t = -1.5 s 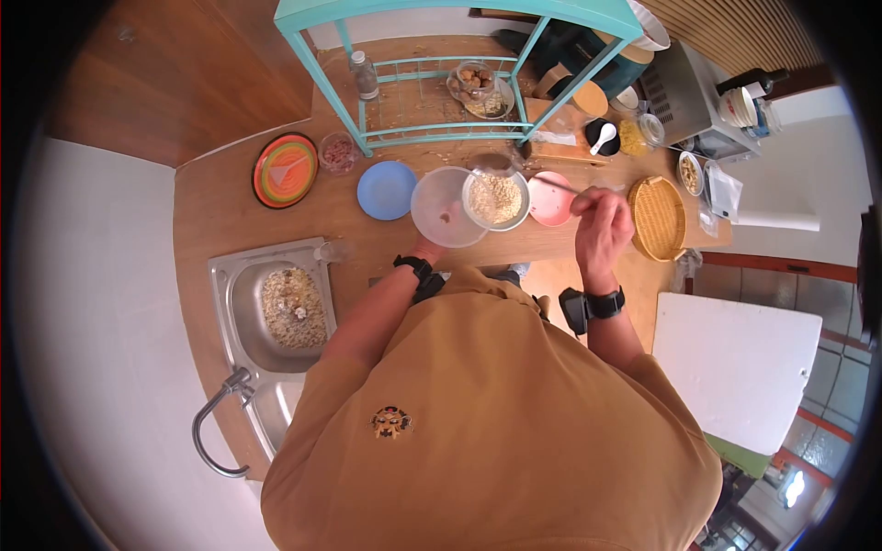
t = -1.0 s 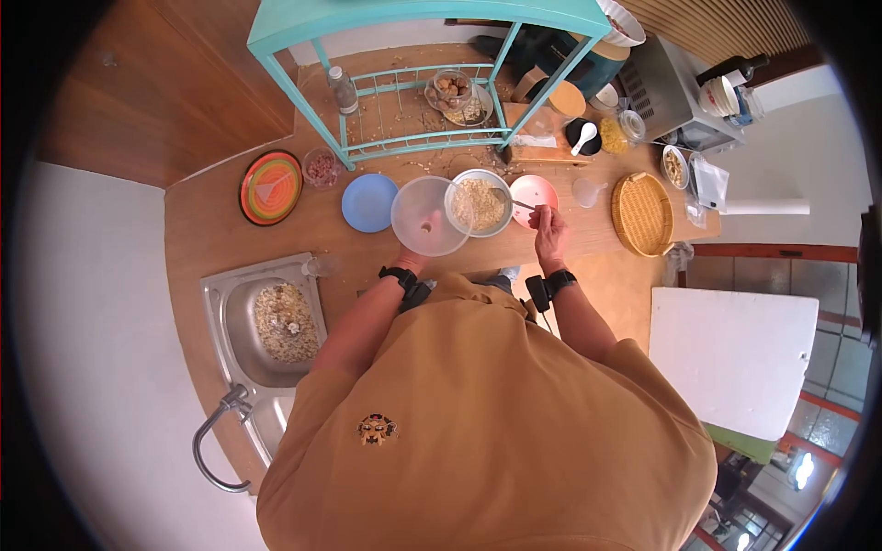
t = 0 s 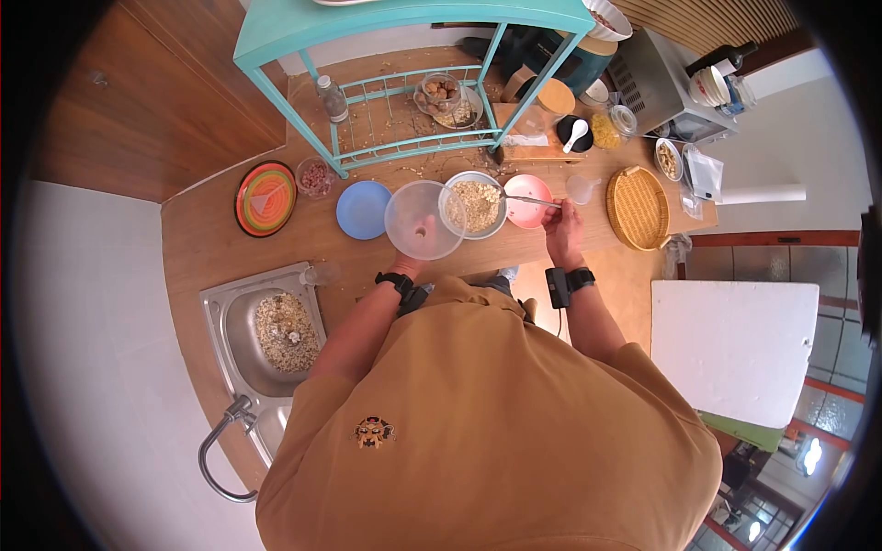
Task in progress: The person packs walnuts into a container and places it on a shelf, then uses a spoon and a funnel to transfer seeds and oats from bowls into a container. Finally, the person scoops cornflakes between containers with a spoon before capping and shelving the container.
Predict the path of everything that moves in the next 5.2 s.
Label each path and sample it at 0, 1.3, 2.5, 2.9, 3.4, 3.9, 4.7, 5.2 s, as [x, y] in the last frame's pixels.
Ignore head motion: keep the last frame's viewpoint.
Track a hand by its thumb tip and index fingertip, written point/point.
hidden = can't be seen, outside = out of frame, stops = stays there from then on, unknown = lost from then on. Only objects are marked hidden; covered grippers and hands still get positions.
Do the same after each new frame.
long metal spoon: [521, 198] [525, 190] [519, 202] [520, 194] [468, 207] [521, 188] [514, 205] [520, 199]
right hand: [569, 199]/[556, 202] [570, 192]/[553, 194] [567, 205]/[553, 207] [584, 189]/[567, 193] [526, 207]/[511, 212] [567, 189]/[550, 191] [555, 208]/[542, 209] [566, 200]/[552, 202]

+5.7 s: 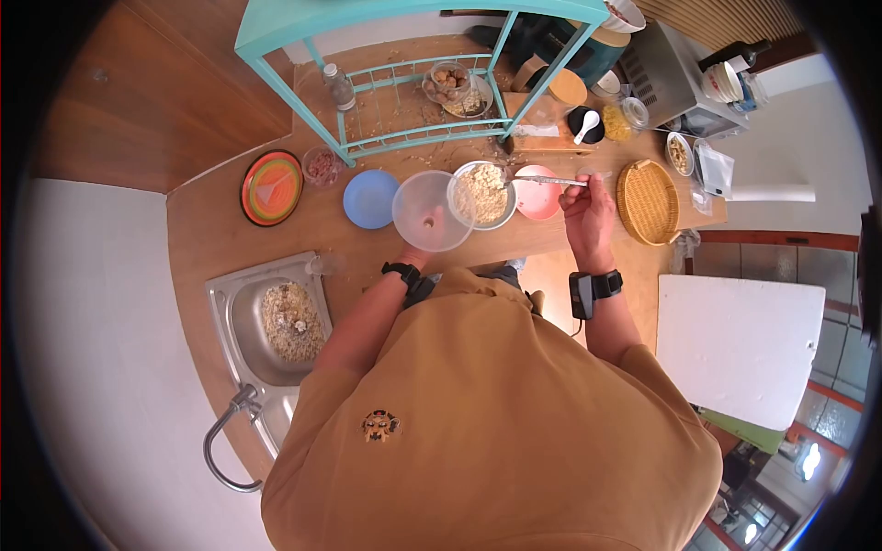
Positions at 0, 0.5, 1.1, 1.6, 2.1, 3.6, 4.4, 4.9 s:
long metal spoon: [532, 178] [481, 198] [529, 199] [520, 204] [529, 197] [527, 190] [526, 199] [537, 187]
right hand: [599, 177]/[581, 180] [546, 210]/[528, 210] [566, 199]/[551, 200] [561, 207]/[547, 207] [575, 202]/[561, 202] [556, 195]/[543, 195] [570, 202]/[556, 202] [590, 193]/[574, 193]

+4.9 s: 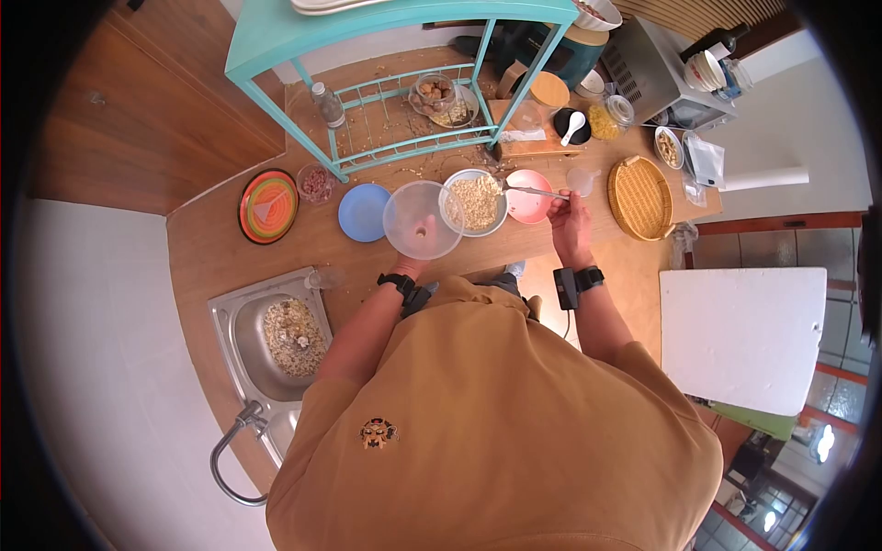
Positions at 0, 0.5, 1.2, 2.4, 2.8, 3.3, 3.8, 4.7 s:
long metal spoon: [525, 190] [487, 198] [519, 189] [521, 196] [520, 187] [470, 204] [518, 178] [512, 203]
right hand: [578, 192]/[562, 193] [551, 185]/[529, 192] [558, 189]/[543, 191] [568, 197]/[554, 198] [587, 179]/[567, 184] [534, 216]/[519, 216] [568, 185]/[551, 183] [554, 205]/[540, 205]

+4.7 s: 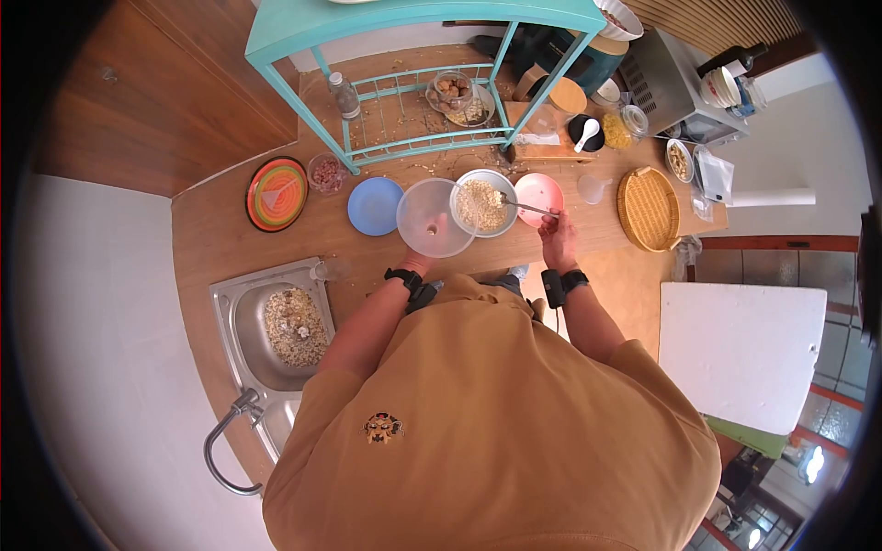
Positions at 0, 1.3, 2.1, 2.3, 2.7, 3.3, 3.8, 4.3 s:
long metal spoon: [524, 207] [489, 198] [520, 208] [516, 211] [524, 208] [531, 196] [521, 188] [488, 199]
right hand: [565, 211]/[551, 210] [556, 221]/[537, 219] [554, 213]/[540, 214] [548, 215]/[534, 216] [564, 212]/[551, 212] [580, 202]/[565, 201] [587, 185]/[565, 188] [557, 206]/[535, 204]

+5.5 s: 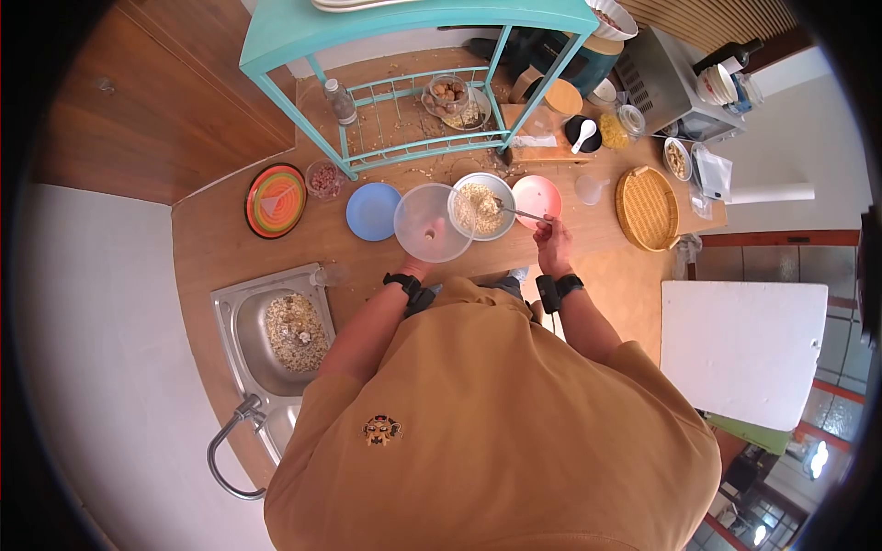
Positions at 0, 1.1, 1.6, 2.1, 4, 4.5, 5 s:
long metal spoon: [518, 212] [517, 193] [474, 210] [531, 197] [496, 206] [503, 187] [524, 208]
right hand: [558, 216]/[545, 217] [583, 191]/[564, 193] [541, 219]/[522, 217] [570, 201]/[556, 201] [560, 194]/[538, 198] [575, 190]/[552, 189] [562, 210]/[548, 210]

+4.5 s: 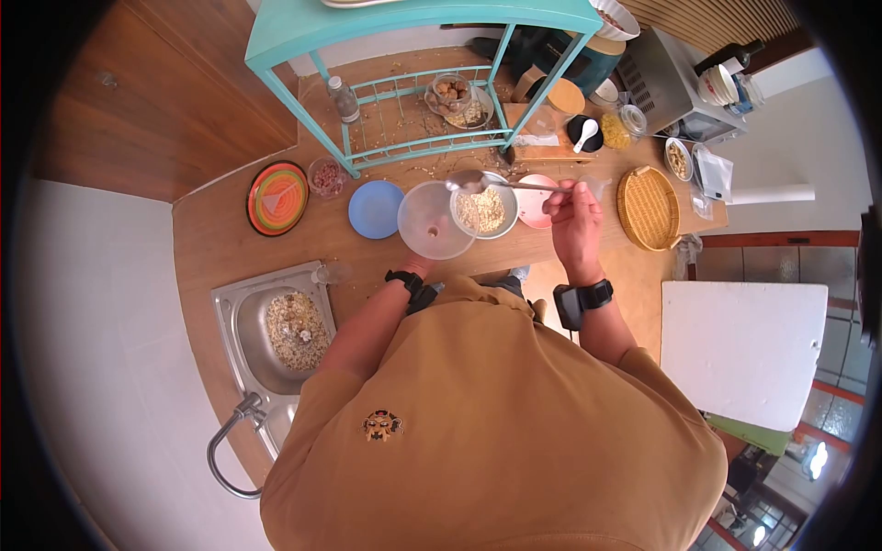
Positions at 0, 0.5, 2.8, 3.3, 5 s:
long metal spoon: [507, 185] [527, 207] [531, 183] [519, 215] [504, 203]
right hand: [578, 188]/[556, 187] [564, 209]/[551, 209] [594, 195]/[575, 192] [550, 220]/[537, 221] [565, 195]/[544, 199]

